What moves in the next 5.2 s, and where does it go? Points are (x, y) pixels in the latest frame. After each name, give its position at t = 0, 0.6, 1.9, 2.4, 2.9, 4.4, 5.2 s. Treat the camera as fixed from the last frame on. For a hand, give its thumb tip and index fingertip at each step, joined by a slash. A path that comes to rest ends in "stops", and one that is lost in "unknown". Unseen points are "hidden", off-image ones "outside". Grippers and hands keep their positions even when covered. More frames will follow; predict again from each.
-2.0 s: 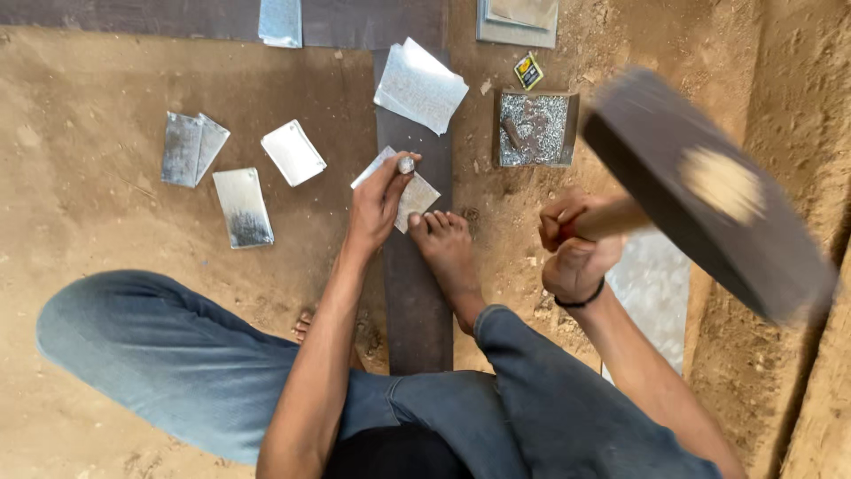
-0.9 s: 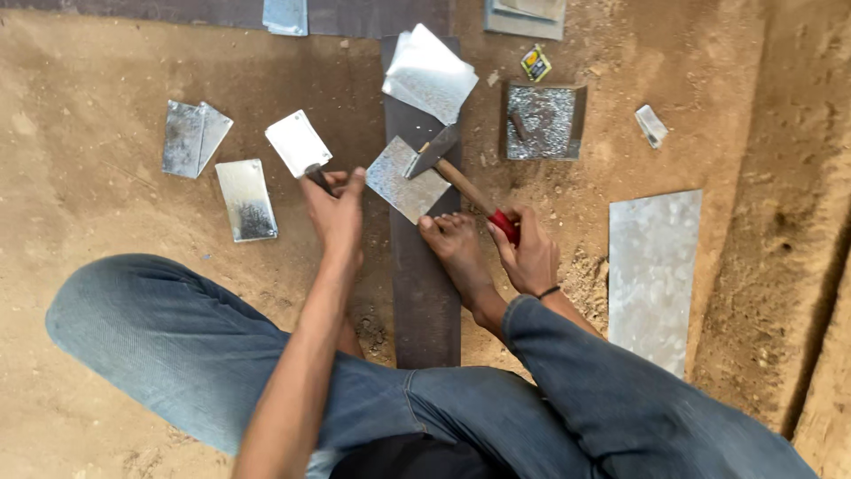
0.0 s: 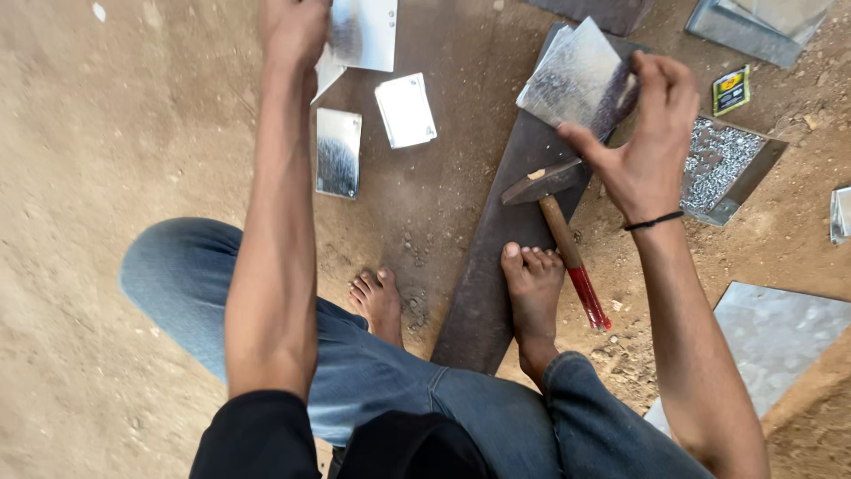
short steel punch: (430, 136) (437, 124) hidden (390, 103) (411, 109) (412, 113) (446, 106)
small stack of shiny metal plates: (437, 104) (364, 32) stops
small stack of shiny metal plates: (578, 80) (586, 79) (532, 124) (457, 101) (472, 115) (480, 111) (522, 121)
stack of square galvanized plates: hidden hidden (577, 42) (592, 80) (595, 75) (605, 83) (590, 78)
right hand: (568, 132)/(636, 67) (565, 136)/(638, 66) (598, 122)/(607, 100) (596, 118)/(656, 74) (585, 133)/(652, 57) (613, 117)/(665, 80) (603, 113)/(614, 87)

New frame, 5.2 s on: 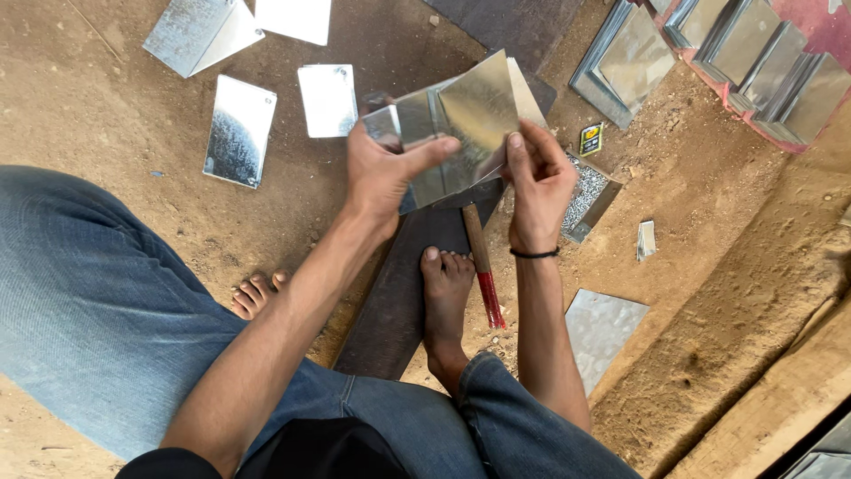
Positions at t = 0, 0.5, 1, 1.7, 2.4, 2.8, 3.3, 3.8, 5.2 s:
hammer with red-tipped wooden handle: (476, 242) (476, 242) (469, 224) (491, 283) stops
short steel punch: (376, 104) (373, 101) (441, 134) (419, 165) (395, 138) (391, 146) (360, 188) (358, 195) (377, 169)
small stack of shiny metal plates: (452, 133) (469, 125) (490, 150) (478, 181) (483, 161) (457, 159) (412, 213) (416, 213) (428, 217)
left hand: (449, 144)/(416, 109) (451, 124)/(402, 73) (444, 139)/(462, 111) (432, 167)/(440, 144) (442, 154)/(426, 123) (427, 167)/(401, 166) (385, 208)/(362, 207) (390, 212)/(368, 210) (401, 190)/(383, 185)
right hand: (514, 139)/(522, 120) (509, 153)/(508, 139) (466, 234)/(493, 222) (484, 207)/(510, 179) (495, 192)/(496, 185) (494, 195)/(487, 186) (531, 202)/(536, 201) (551, 197)/(552, 196) (465, 211)/(488, 202)

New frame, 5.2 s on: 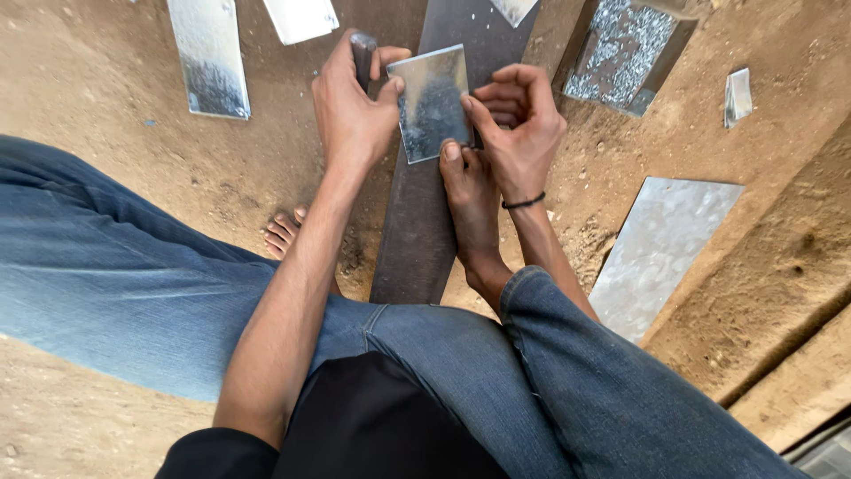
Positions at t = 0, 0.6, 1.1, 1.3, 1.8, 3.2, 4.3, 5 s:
hammer with red-tipped wooden handle: (530, 180) (530, 180) (530, 180) (530, 180) (530, 180) (506, 131) (542, 124) (606, 261)
short steel punch: (362, 57) (64, 350) hidden hidden hidden (430, 11) (460, 55) outside
left hand: (397, 80)/(371, 75) (206, 158)/(182, 189) (285, 193)/(272, 202) (280, 175)/(254, 181) (307, 194)/(294, 187) (437, 36)/(448, 5) (450, 71)/(468, 40) (413, 4)/outside
right hand: (478, 90)/(504, 70) (445, 154)/(446, 132) (444, 146)/(446, 130) (439, 144)/(435, 114) (445, 150)/(441, 123) (519, 196)/(531, 188) (546, 193)/(553, 182) (469, 157)/(475, 138)

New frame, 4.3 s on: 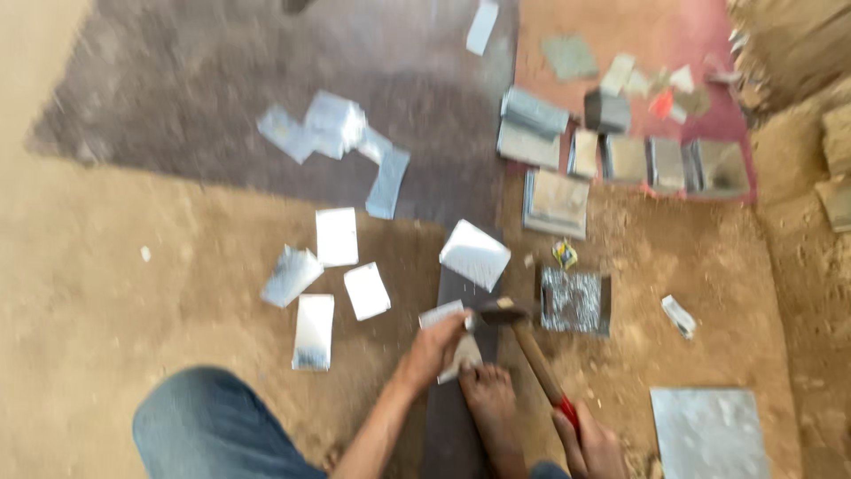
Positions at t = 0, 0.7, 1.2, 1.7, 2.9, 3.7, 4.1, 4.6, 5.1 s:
hammer with red-tipped wooden handle: (536, 359) (609, 448) (672, 477) (527, 376) (547, 377) (547, 377) (544, 379) (673, 456) outside
short steel punch: (468, 322) (437, 296) (469, 324) (431, 296) (415, 321) (422, 319) (446, 304) (473, 322) (471, 312)
left hand: (464, 331)/(471, 313) (438, 301)/(441, 290) (465, 331)/(472, 313) (430, 300)/(433, 290) (429, 331)/(420, 328) (437, 328)/(427, 321) (449, 313)/(454, 301) (471, 330)/(475, 315) (466, 327)/(471, 310)
right hand: (563, 417)/(567, 408) (489, 389)/(490, 374) (489, 395)/(485, 373) (491, 394)/(501, 385) (523, 327)/(526, 327) (482, 349)/(488, 343) (492, 386)/(496, 360) (468, 392)/(477, 378) (650, 463)/(623, 432)

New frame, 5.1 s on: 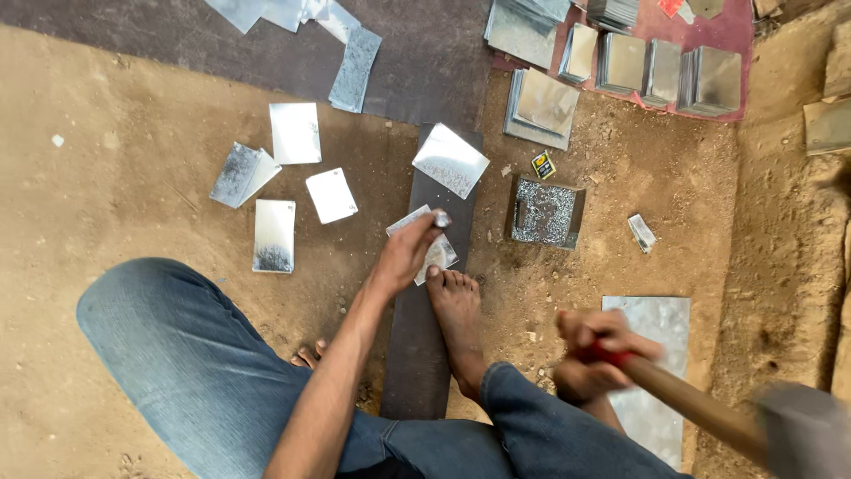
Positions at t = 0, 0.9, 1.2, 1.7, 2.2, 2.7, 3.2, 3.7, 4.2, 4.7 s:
hammer with red-tipped wooden handle: (698, 406) (659, 372) (480, 264) (486, 281) (488, 316) (489, 350) stops
short steel punch: (440, 220) (406, 196) (406, 197) (380, 245) (234, 221) (301, 228) (310, 197) (282, 166) (253, 133) (285, 171)
small stack of shiny metal plates: (425, 245) (425, 245) (425, 245) (421, 245) (274, 243) (332, 256) (334, 255) (334, 246) (283, 138) (291, 133)
left hand: (435, 234)/(441, 217) (408, 203)/(414, 192) (402, 203)/(409, 193) (401, 248)/(387, 245) (247, 230)/(239, 224) (314, 235)/(301, 231) (336, 201)/(319, 205) (354, 261)/(311, 246) (312, 155)/(249, 143) (323, 168)/(303, 168)
right hand: (601, 363)/(579, 336) (437, 290)/(447, 276) (493, 313)/(500, 303) (498, 314)/(508, 310) (468, 302)/(468, 287) (495, 214)/(513, 192) (446, 195)/(477, 149) (443, 194)/(478, 153) (442, 194)/(478, 154) (459, 191)/(476, 167)

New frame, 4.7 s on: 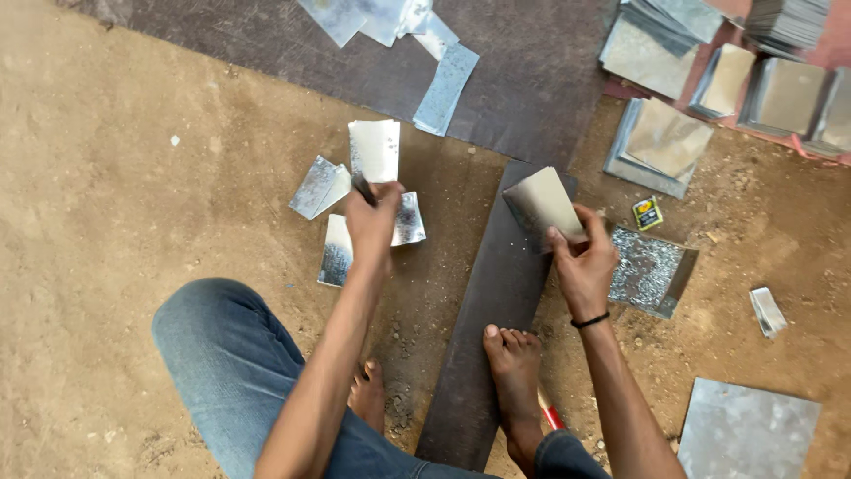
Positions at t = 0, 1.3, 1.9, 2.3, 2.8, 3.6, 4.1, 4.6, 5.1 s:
short steel punch: (364, 190) hidden (448, 226) (492, 246) (492, 253) (474, 243) (429, 260) stops
stack of square galvanized plates: (545, 209) (502, 262) (521, 236) (543, 250) (544, 253) (526, 241) (472, 285) (474, 289) (479, 290)
left hand: (401, 192)/(383, 188) (487, 270)/(470, 239) (497, 248)/(460, 206) (506, 243)/(503, 223) (503, 247)/(510, 225) (510, 245)/(487, 243) (455, 277)/(434, 273) (458, 284)/(439, 278) (461, 284)/(442, 275)
right hand: (544, 233)/(568, 208) (553, 279)/(551, 271) (551, 264)/(556, 245) (558, 265)/(568, 251) (566, 267)/(575, 253) (550, 268)/(559, 254) (616, 273)/(640, 264) (594, 267)/(594, 263) (510, 288)/(512, 278)

